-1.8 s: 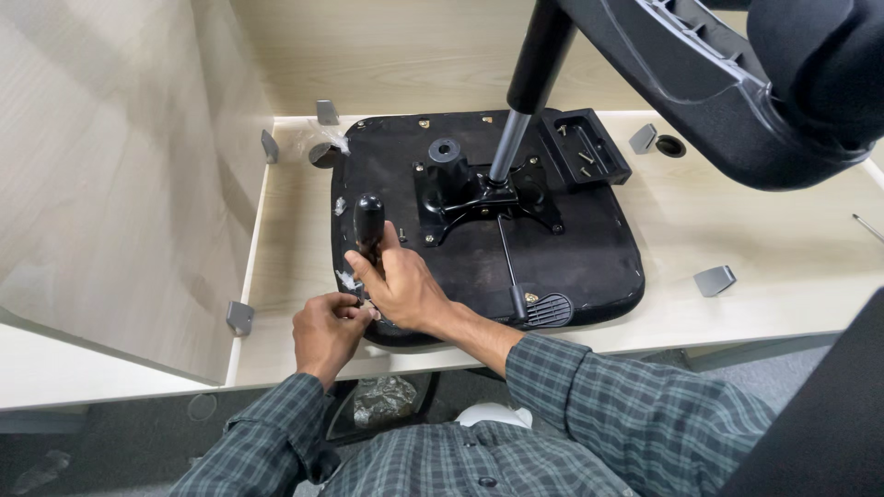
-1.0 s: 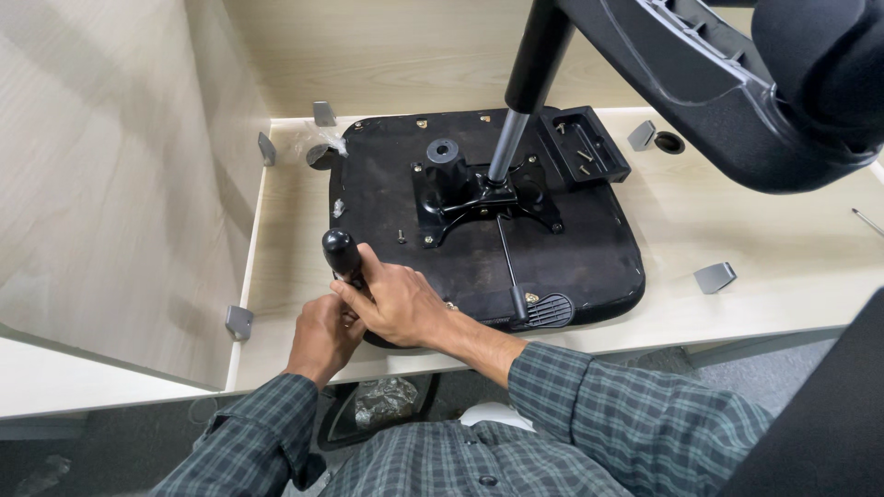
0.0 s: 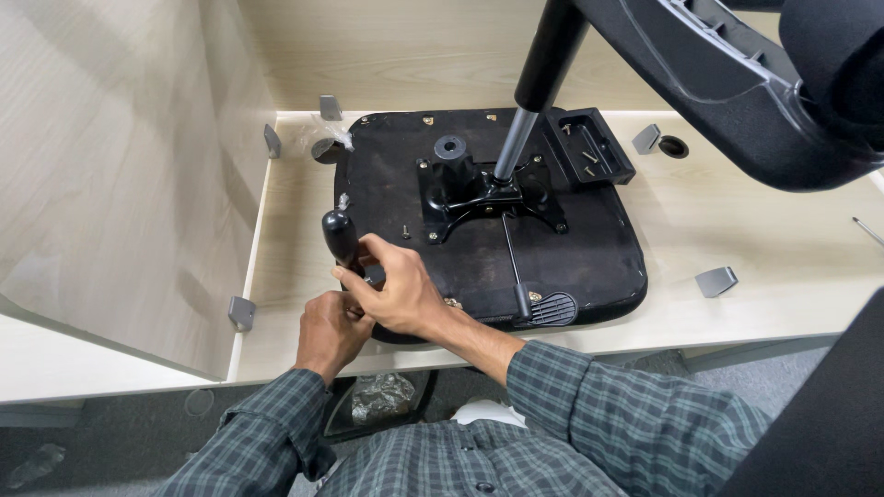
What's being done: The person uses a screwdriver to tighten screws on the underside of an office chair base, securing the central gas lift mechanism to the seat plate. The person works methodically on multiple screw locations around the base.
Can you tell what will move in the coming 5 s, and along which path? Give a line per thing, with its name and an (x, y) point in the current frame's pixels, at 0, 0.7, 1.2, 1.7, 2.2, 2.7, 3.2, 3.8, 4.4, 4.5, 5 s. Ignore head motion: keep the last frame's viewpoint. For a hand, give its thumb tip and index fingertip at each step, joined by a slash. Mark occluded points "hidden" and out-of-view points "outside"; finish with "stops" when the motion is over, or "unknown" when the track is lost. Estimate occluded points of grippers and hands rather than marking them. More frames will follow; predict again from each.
black-handled screwdriver: (347, 253) (354, 253) (395, 249) (396, 274) (397, 273) (397, 268) (400, 273) (405, 270) (448, 234) (455, 226) (483, 212)
small metal screw: (406, 231) (406, 231) (406, 231) (406, 231) (406, 231) (406, 231) (406, 231) (406, 231) (406, 231) (406, 231) (466, 215)
left hand: (372, 312)/(362, 314) (370, 310)/(364, 309) (379, 312)/(364, 292) (372, 307)/(366, 297) (373, 311)/(369, 289) (374, 306)/(366, 295) (373, 309)/(369, 300) (375, 308)/(375, 301) (389, 251)/(387, 235) (399, 246)/(395, 225) (394, 229)/(392, 229)
right hand: (334, 272)/(349, 261) (339, 272)/(346, 257) (374, 252)/(386, 265) (375, 285)/(386, 293) (378, 282)/(389, 298) (375, 265)/(385, 297) (373, 276)/(385, 297) (375, 278)/(388, 294) (433, 231)/(428, 249) (437, 227)/(436, 244) (458, 207)/(461, 221)

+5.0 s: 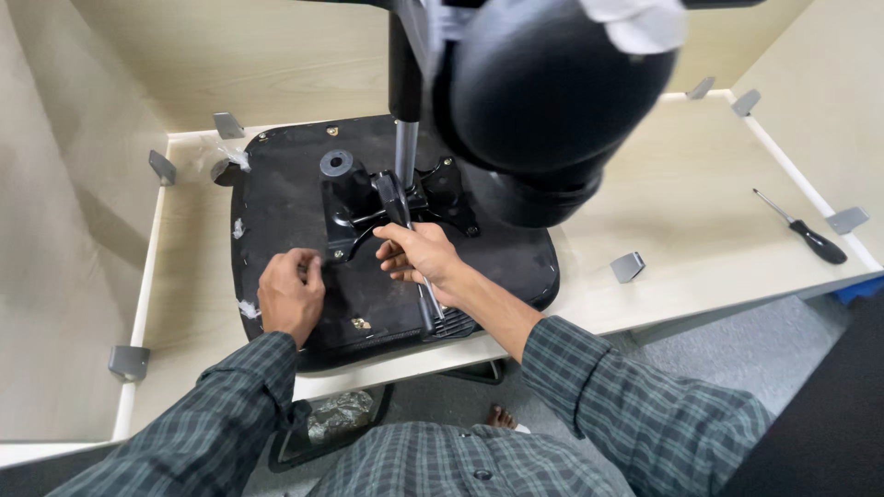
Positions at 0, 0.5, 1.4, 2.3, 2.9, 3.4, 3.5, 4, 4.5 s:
black-handled screwdriver: (407, 235) (506, 220) (519, 204) (519, 205) (523, 207) (520, 209) (520, 208) (511, 207) (509, 158)
small metal screw: (391, 238) (452, 216) (477, 216) (487, 216) (488, 218) stops
left hand: (316, 258)/(314, 258) (460, 220)/(453, 213) (480, 221)/(472, 215) (491, 217)/(480, 214) (490, 223)/(481, 218) (492, 225)/(486, 219) stops
right hand: (379, 232)/(385, 245) (480, 233)/(489, 234) (493, 220)/(502, 213) (498, 222)/(504, 218) (502, 224)/(507, 216) (501, 227)/(503, 222) (501, 226)/(503, 222) (502, 209)/(493, 222) (501, 170)/(500, 168)

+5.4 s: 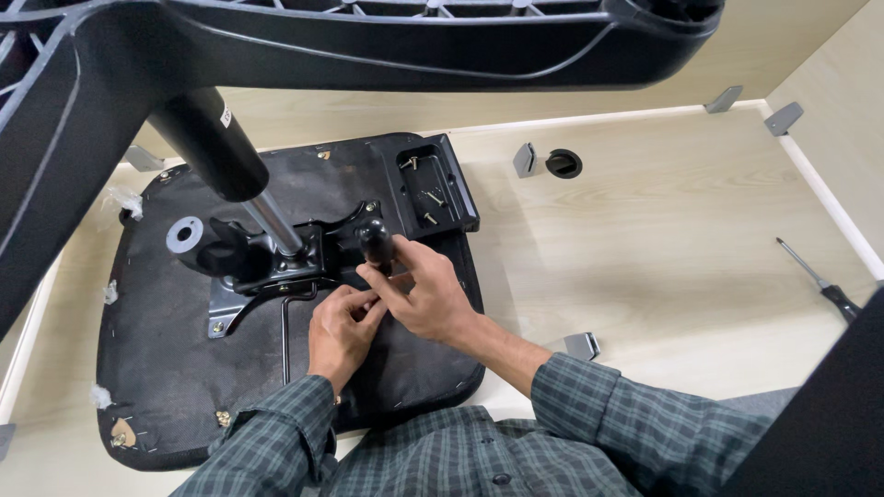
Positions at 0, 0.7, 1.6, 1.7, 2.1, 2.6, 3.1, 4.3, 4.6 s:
black-handled screwdriver: (378, 255) (378, 256) (374, 240) (390, 224) (393, 235) (385, 247) (369, 240) (367, 253) (367, 244)
left hand: (385, 304)/(380, 294) (389, 306)/(372, 301) (386, 302)/(374, 284) (388, 302)/(372, 281) (387, 308)/(369, 274) (391, 304)/(380, 291) stops
right hand: (361, 269)/(368, 257) (350, 283)/(374, 266) (358, 260)/(362, 246) (370, 241)/(376, 233) (372, 254)/(377, 245) (372, 266)/(365, 250) (362, 263)/(367, 251) (353, 272)/(365, 258) (363, 268)/(369, 252)

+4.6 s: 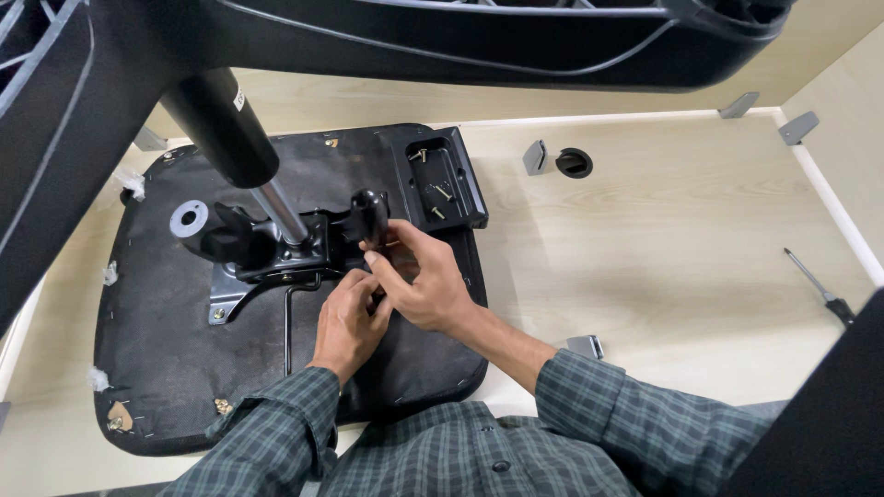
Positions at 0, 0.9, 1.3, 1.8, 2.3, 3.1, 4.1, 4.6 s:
black-handled screwdriver: (373, 235) (380, 236) (364, 255) (377, 236) (352, 241) (356, 252) (388, 233) (385, 236)
right hand: (367, 259)/(374, 243) (366, 263)/(365, 247) (341, 271)/(362, 258) (367, 265)/(370, 240) (367, 270)/(363, 237) (372, 277)/(370, 256) (377, 271)/(379, 262) (375, 276)/(382, 268)

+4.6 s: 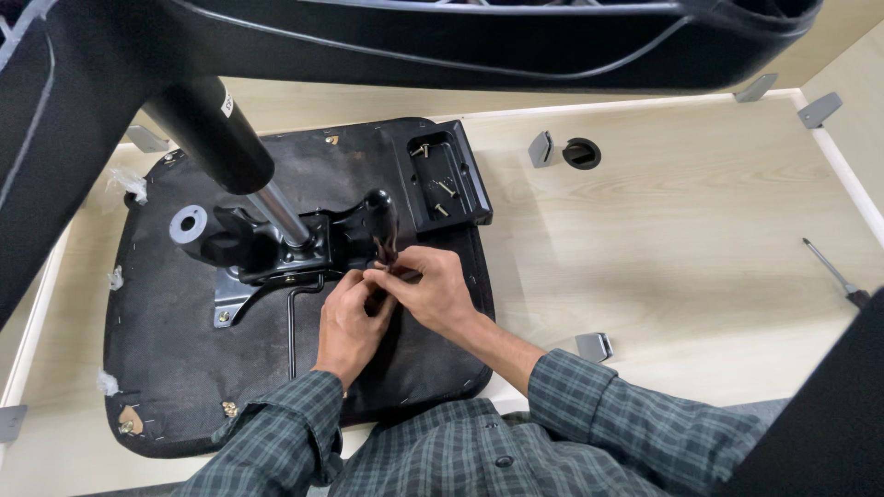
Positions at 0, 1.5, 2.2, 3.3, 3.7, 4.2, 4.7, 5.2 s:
black-handled screwdriver: (384, 235) (391, 234) (401, 250) (400, 256) stops
left hand: (392, 295)/(383, 282) (394, 292)/(387, 281) (395, 298)/(373, 256) (395, 292)/(369, 251) (393, 291)/(381, 253) (391, 289)/(374, 250) (392, 291)/(373, 250) (389, 295)/(382, 258)
right hand: (374, 275)/(382, 267) (393, 265)/(421, 284) (399, 280)/(408, 277) (395, 274)/(409, 285) (394, 272)/(403, 286) (395, 271)/(407, 282) stops

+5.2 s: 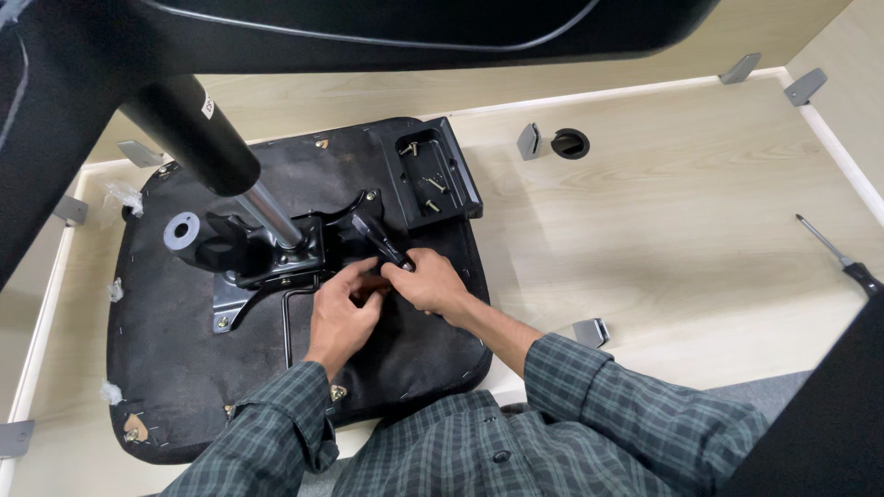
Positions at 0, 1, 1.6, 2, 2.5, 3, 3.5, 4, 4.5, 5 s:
black-handled screwdriver: (394, 254) (401, 244) (428, 226) (420, 233) (398, 251) (379, 258) (361, 250) (349, 253) (366, 234) (349, 237)
left hand: (384, 291)/(376, 255) (383, 290)/(367, 252) (379, 286)/(380, 256) (381, 292)/(372, 252) (383, 286)/(374, 273) stops
right hand: (387, 269)/(405, 283) (392, 261)/(407, 287) (405, 227)/(408, 253) (372, 247)/(389, 256) (359, 264)/(382, 268) (352, 272)/(363, 267) (343, 266)/(371, 250) (360, 277)/(362, 264) (371, 271)/(373, 254) (365, 272)/(370, 264)

